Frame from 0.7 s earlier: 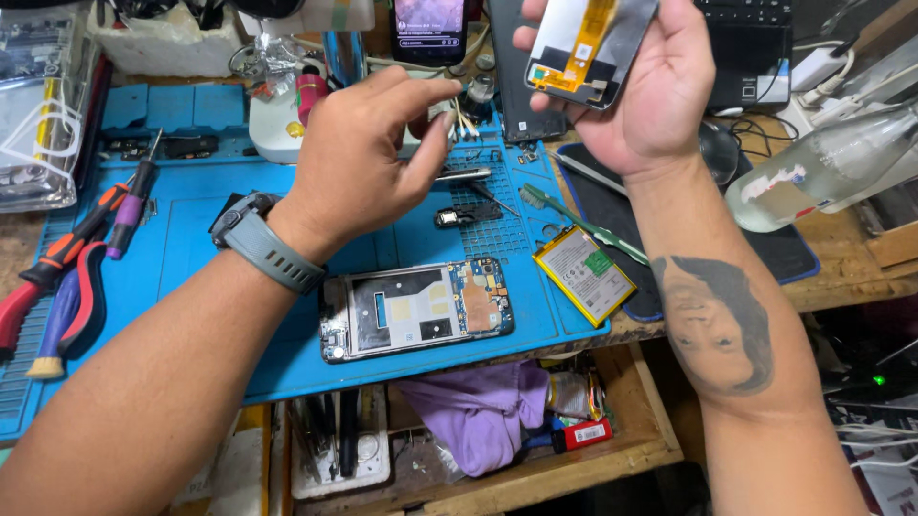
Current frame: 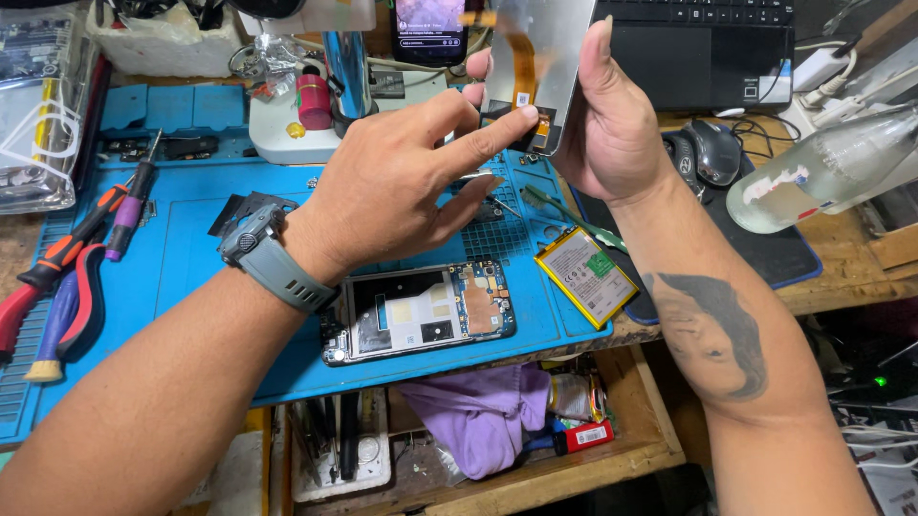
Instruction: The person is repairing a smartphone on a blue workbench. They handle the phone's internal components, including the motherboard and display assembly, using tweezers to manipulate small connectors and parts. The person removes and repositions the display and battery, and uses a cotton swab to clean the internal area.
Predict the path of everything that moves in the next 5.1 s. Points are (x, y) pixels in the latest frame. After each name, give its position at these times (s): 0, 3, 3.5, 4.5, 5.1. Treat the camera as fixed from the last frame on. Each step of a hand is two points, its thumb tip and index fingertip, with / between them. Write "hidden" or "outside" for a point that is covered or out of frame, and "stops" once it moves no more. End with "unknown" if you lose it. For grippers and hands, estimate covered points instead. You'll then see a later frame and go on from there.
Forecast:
phone display panel with orange flex cable: (538, 69) (648, 40) (623, 57) (608, 57) (606, 70)
left hand: (486, 182)/(531, 117) (354, 364)/(324, 266) (355, 366)/(326, 265) (361, 366)/(331, 266) (363, 365)/(332, 264)
right hand: (612, 24)/(510, 26) outside/(695, 7) (651, 8)/(643, 7) (626, 48)/(646, 7) (638, 32)/(666, 4)

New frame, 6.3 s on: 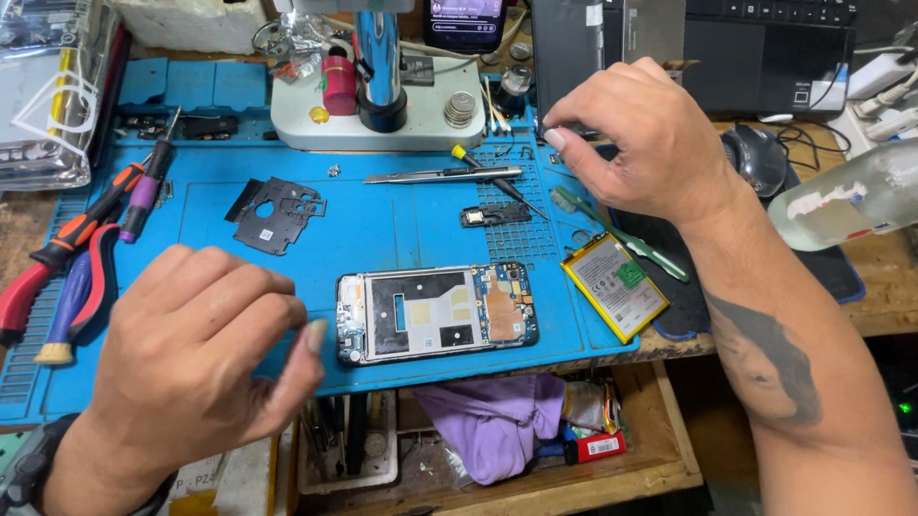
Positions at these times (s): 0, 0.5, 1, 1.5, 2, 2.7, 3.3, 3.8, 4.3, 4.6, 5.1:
opened smartphone frame with circuit boards: (436, 312) (440, 309) (441, 309) (445, 303) (451, 299) (452, 306) (454, 306) (453, 307) (451, 307) stops
left hand: (320, 330)/(287, 319) (324, 372)/(339, 342) (332, 370)/(342, 327) (358, 364)/(313, 274) (366, 365)/(338, 308) (369, 371)/(358, 292) (368, 386)/(361, 318) (374, 382)/(364, 324) (371, 380)/(363, 312) (369, 370)/(361, 276) (368, 379)/(361, 317)
right hand: (553, 135)/(559, 127) (559, 134)/(563, 132) (555, 141)/(559, 134) (514, 203)/(521, 154) (500, 369)/(440, 241) (515, 361)/(451, 235) (534, 250)/(504, 154) (545, 233)/(512, 148) (552, 219)/(514, 145) (551, 220)/(515, 143) (554, 208)/(516, 141)

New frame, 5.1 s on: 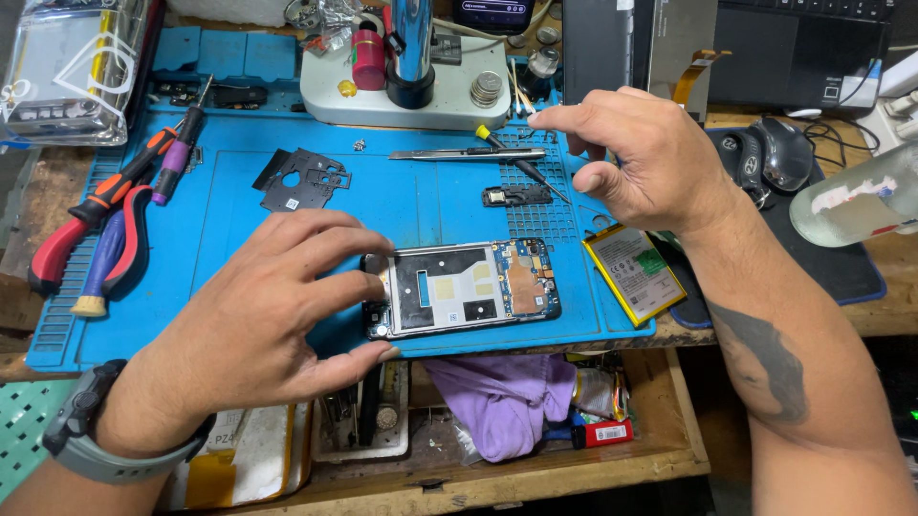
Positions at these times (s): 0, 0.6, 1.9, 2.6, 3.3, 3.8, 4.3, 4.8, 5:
opened smartphone frame with circuit boards: (462, 288) (458, 287) (393, 177) (425, 295) (434, 300) (432, 303) (428, 302) (408, 311) (406, 313)
metal tweezers: (667, 177) (667, 177) (667, 177) (667, 177) (642, 170) (618, 175) (599, 223) (538, 271) (532, 266)
left hand: (383, 353)/(379, 291) (381, 344)/(352, 253) (355, 182)/(388, 147) (447, 344)/(451, 251) (458, 354)/(450, 240) (442, 352)/(431, 234) (445, 354)/(445, 256) (461, 360)/(495, 286) (458, 361)/(495, 288)
right hand: (575, 192)/(539, 126) (558, 201)/(534, 130) (576, 109)/(545, 91) (626, 76)/(629, 60) (649, 150)/(664, 134) (632, 183)/(637, 177) (600, 237)/(595, 207) (549, 280)/(534, 257) (542, 278)/(534, 252)

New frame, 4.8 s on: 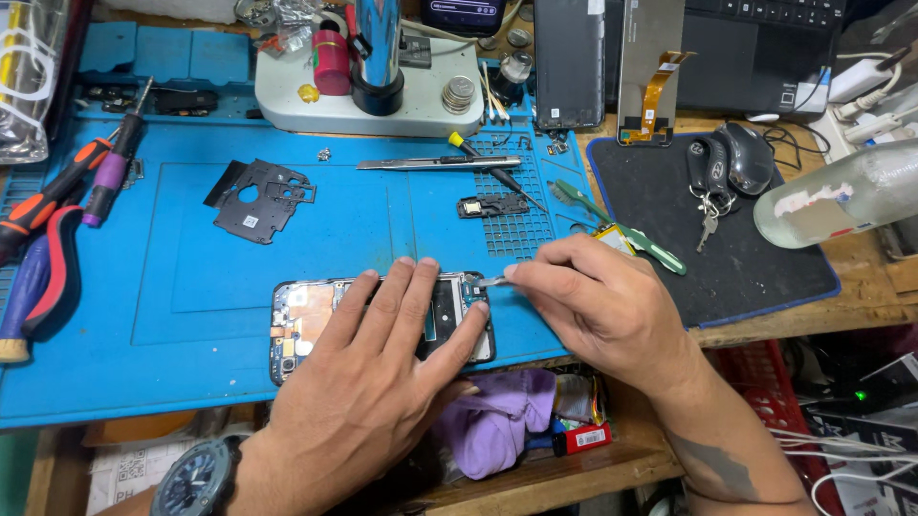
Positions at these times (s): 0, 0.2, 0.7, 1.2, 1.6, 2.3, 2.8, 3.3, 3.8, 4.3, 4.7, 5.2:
metal tweezers: (516, 281) (511, 275) (507, 275) (518, 275) (535, 277) stops
left hand: (441, 376)/(473, 298) (437, 376)/(473, 301) (445, 377)/(474, 302) (467, 387)/(475, 305) (460, 372)/(478, 308) (453, 371)/(484, 309) (454, 371)/(484, 309) (458, 371)/(485, 308) (460, 371)/(485, 309) (466, 368)/(480, 300) stops
right hand: (527, 289)/(513, 267) (520, 288)/(512, 262) (520, 291)/(512, 267) (526, 295)/(523, 272) (512, 297)/(524, 279) (508, 300)/(520, 278) (507, 299)/(517, 278) (507, 300)/(517, 277) (510, 296)/(520, 275) (511, 297)/(519, 273) (514, 297)/(519, 275) (533, 317)/(514, 280)

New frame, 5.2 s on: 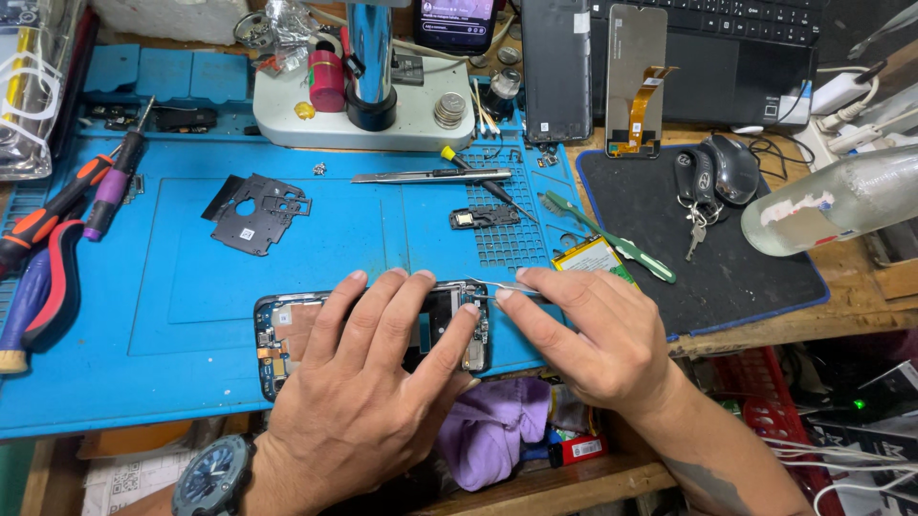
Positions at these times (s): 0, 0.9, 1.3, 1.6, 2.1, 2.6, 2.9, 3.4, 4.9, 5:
metal tweezers: (525, 290) (528, 288) (526, 287) (525, 292) (525, 288) (525, 288) (523, 286) (522, 281) (491, 280) (490, 280)
left hand: (461, 377)/(463, 303) (463, 378)/(457, 300) (464, 378)/(459, 299) (462, 377)/(458, 299) (463, 379)/(460, 302) (464, 378)/(460, 301) (463, 379)/(458, 301) (463, 378)/(440, 316) (456, 378)/(458, 303) (456, 378)/(459, 304)
right hand: (526, 326)/(507, 289) (513, 312)/(512, 287) (516, 314)/(507, 287) (527, 325)/(507, 290) (517, 312)/(508, 287) (517, 316)/(507, 289) (518, 313)/(507, 287) (511, 302)/(514, 280) stops

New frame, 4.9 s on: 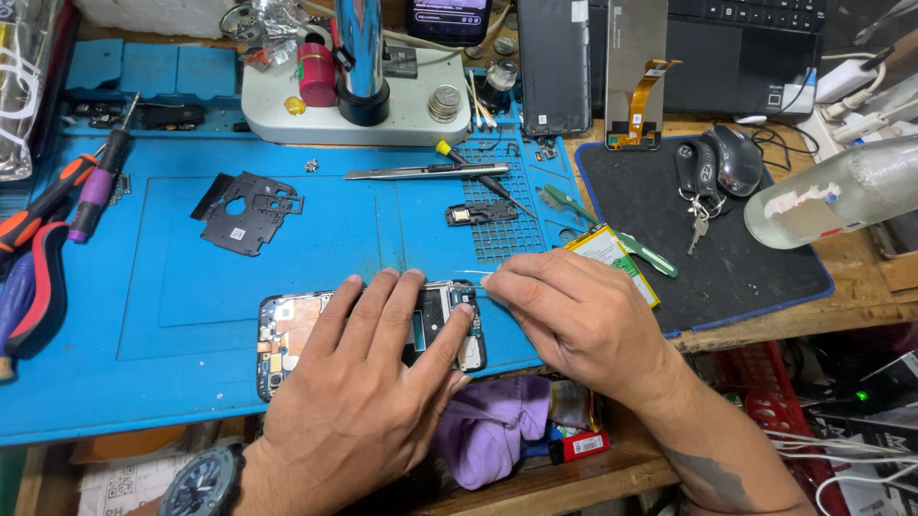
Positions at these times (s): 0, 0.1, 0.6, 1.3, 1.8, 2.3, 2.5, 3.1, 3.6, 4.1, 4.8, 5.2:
opened smartphone frame with circuit boards: (372, 340) (372, 340) (371, 332) (393, 333) (395, 334) (374, 334) (374, 332) (372, 332) (379, 332) stops
metal tweezers: (489, 277) (488, 277) (517, 284) (513, 354) (512, 353) (520, 359) (514, 357) (513, 363) (524, 372) (666, 320) (566, 118) (584, 157)
left hand: (455, 377)/(456, 301) (455, 377)/(457, 302) (461, 398)/(441, 292) (445, 393)/(408, 280) (445, 394)/(412, 282) (448, 389)/(449, 295) (448, 389)/(450, 297) (449, 377)/(437, 285) (454, 366)/(462, 302) (356, 327)/(310, 254) (365, 394)/(319, 304) (365, 392)/(326, 307)
right hand: (510, 304)/(494, 280) (510, 304)/(495, 281) (520, 295)/(533, 283) (483, 439)/(478, 313) (484, 432)/(479, 313) (477, 415)/(484, 307) (478, 411)/(485, 310) (478, 414)/(486, 312) (487, 414)/(495, 319) (636, 322)/(652, 266) (549, 122)/(569, 104) (566, 166)/(575, 146)

